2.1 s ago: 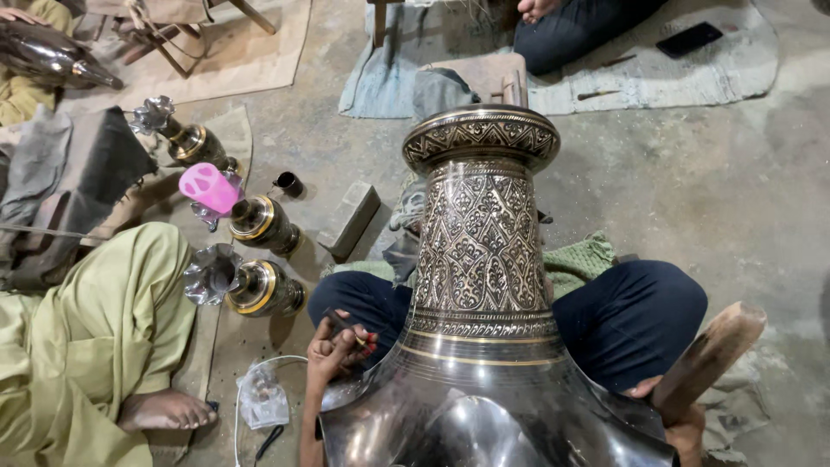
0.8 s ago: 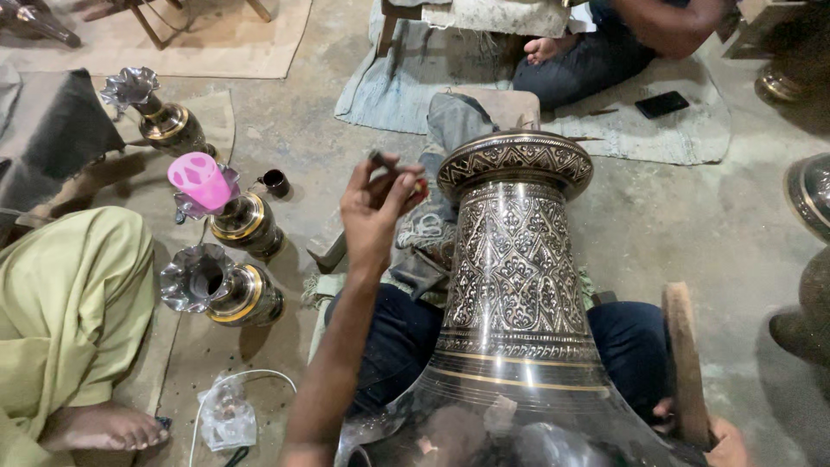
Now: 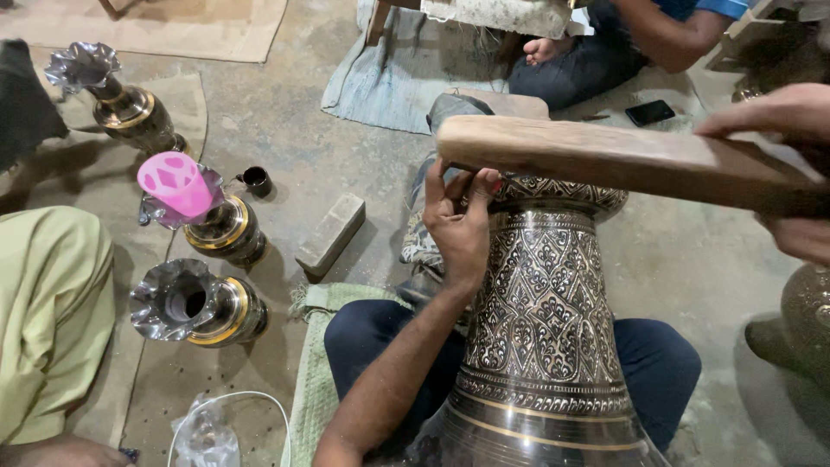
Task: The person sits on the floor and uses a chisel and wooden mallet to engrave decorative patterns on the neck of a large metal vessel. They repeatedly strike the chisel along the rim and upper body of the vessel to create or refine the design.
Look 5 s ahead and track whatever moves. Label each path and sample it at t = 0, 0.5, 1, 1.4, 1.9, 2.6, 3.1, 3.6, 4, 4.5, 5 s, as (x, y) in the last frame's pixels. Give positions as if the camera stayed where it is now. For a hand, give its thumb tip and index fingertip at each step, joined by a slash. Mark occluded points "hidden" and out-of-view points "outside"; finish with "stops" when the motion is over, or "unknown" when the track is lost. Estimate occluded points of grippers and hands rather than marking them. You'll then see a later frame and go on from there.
wooden mallet stick: (635, 162) (489, 137) (513, 146) (493, 143) (504, 155) (477, 166) (493, 185) (523, 184) (523, 184) (535, 179) (514, 215)
left hand: (488, 176)/(459, 149) (478, 173)/(459, 154) (486, 177)/(470, 158) (483, 178)/(466, 161) (483, 179)/(464, 159) (483, 188)/(467, 166) (487, 195)/(483, 181) (490, 194)/(482, 176) (489, 199)/(487, 176) (481, 198)/(478, 189) (492, 194)/(477, 172)
right hand: (731, 192)/(672, 108) (585, 142)/(510, 97) (583, 129)/(523, 99) (578, 188)/(560, 106) (556, 192)/(525, 119) (580, 212)/(544, 143) (585, 224)/(552, 151) (586, 237)/(551, 158) (586, 241)/(556, 167) (622, 246)/(623, 165) (622, 270)/(604, 183)

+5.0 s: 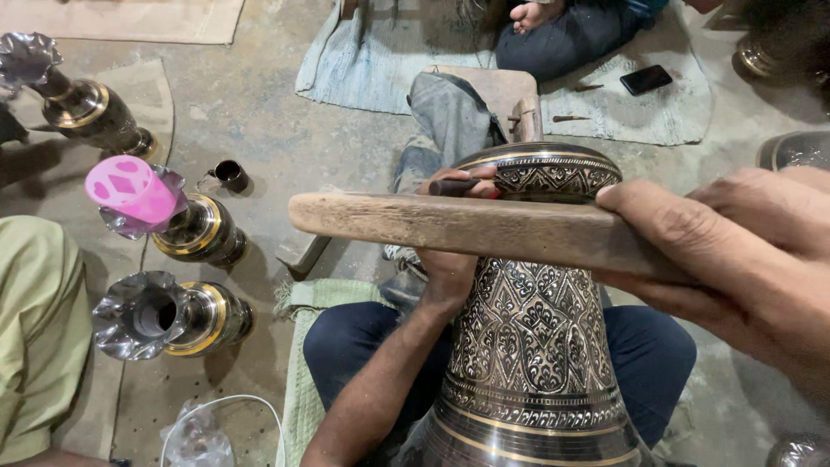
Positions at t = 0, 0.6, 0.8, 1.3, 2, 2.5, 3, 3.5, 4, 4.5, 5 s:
wooden mallet stick: (506, 230) (522, 215) (522, 226) (478, 240) (523, 254) (494, 256) (529, 257) (683, 176) (695, 201) (660, 198) (617, 193)
small metal chisel: (460, 187) (464, 189) (465, 189) (463, 200) (471, 205) (472, 210) (481, 212) (455, 151) (512, 154) (498, 176) hidden
left hand: (481, 197)/(463, 172) (488, 200)/(474, 180) (478, 204)/(467, 181) (485, 211)/(473, 189) (490, 211)/(483, 189) (497, 215)/(492, 194) (499, 224)/(502, 201) (475, 168)/(459, 133) (514, 167)/(523, 137) (506, 176)/(513, 153) (495, 179)/(501, 173)
right hand: (632, 296)/(612, 194) (606, 280)/(576, 184) (617, 294)/(583, 196) (623, 297)/(578, 197) (631, 309)/(589, 224) (641, 311)/(596, 219) (644, 309)/(618, 228) (739, 290)/(748, 239) (711, 299)/(735, 267) (695, 267)/(731, 232) (693, 270)/(737, 220)

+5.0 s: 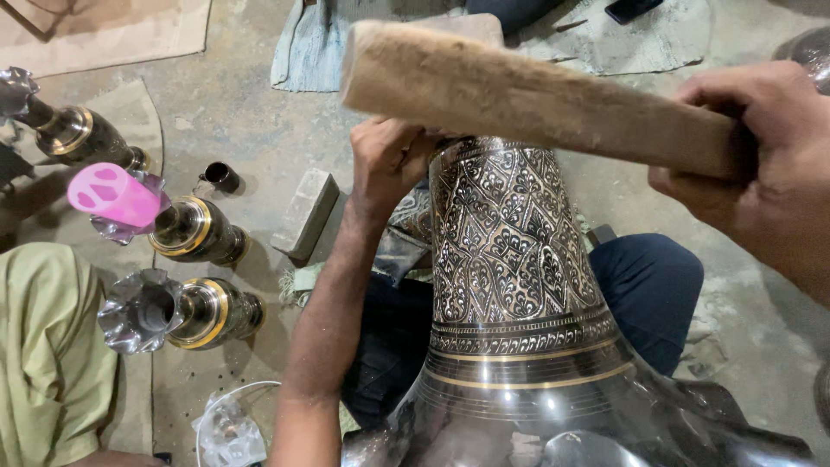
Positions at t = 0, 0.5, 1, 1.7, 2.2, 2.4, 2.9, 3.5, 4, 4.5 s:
wooden mallet stick: (551, 104) (504, 131) (492, 132) (499, 144) (631, 89) (635, 114) (618, 117) (525, 149) (509, 143) (503, 151)
small metal chisel: hidden hidden hidden hidden (455, 99) (450, 111) (464, 122) hidden hidden hidden
left hand: (442, 124)/(444, 116) (446, 133)/(443, 120) (440, 126)/(444, 115) (446, 136)/(447, 125) (471, 113)/(451, 86) (474, 115)/(456, 90) (473, 115)/(472, 103) (466, 132)/(461, 109) (474, 130)/(464, 113) (472, 129)/(469, 110)
right hand: (644, 165)/(678, 99) (605, 166)/(628, 127) (606, 157)/(626, 126) (615, 152)/(629, 121) (675, 173)/(711, 134) (703, 178)/(716, 141) (714, 176)/(718, 127) (654, 176)/(645, 130) (644, 164)/(652, 139) (649, 162)/(657, 142)

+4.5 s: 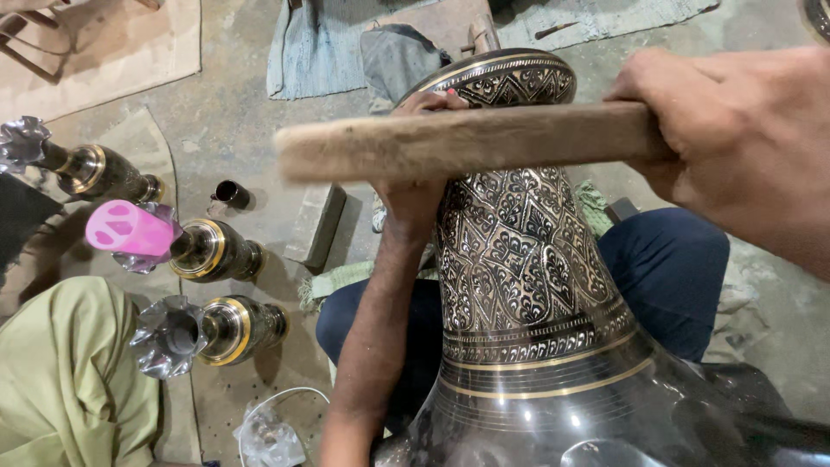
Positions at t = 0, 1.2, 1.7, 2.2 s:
wooden mallet stick: (477, 141) (597, 86) (589, 93) (567, 99)
left hand: (446, 122)/(439, 103) (482, 108)/(489, 63) (486, 113)/(501, 77) (482, 111)/(483, 96)
right hand: (635, 131)/(640, 108) (643, 179)/(659, 144) (653, 167)/(667, 122) (630, 165)/(657, 130)

